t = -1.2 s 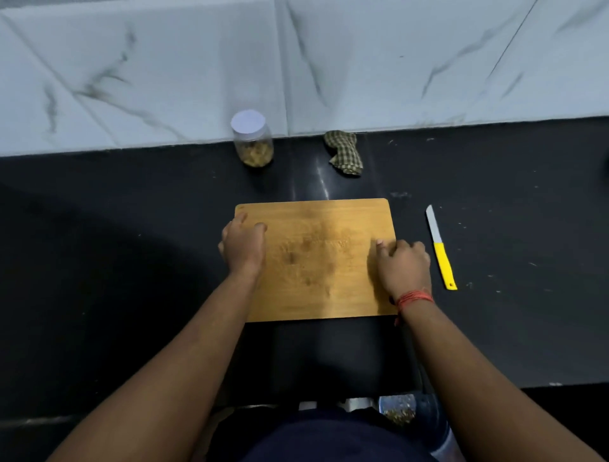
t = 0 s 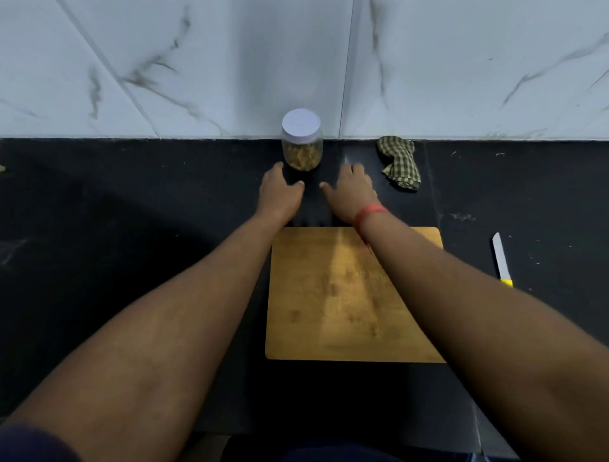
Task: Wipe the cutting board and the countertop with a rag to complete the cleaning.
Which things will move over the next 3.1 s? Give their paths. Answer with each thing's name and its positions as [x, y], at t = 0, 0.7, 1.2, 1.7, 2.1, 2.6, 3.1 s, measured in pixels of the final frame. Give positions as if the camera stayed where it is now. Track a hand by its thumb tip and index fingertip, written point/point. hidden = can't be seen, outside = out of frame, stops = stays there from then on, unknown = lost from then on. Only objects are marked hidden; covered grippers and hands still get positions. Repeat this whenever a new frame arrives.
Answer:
clear jar with white lid: [302, 140] [310, 157] [308, 234] stops
knife with yellow handle: [504, 272] [504, 272] [504, 272] [504, 272] [501, 282] [433, 276] [408, 277]
left hand: [301, 181]/[279, 162] [293, 173]/[294, 144] [283, 249]/[282, 222] [323, 298]/[315, 265] [404, 316]/[398, 272] [388, 314]/[375, 271] [371, 315]/[353, 273]
right hand: [322, 184]/[340, 172] [335, 174]/[327, 148] [344, 263]/[333, 219] [420, 263]/[422, 240] [510, 312]/[522, 306] [448, 312]/[445, 293] [423, 312]/[416, 291]

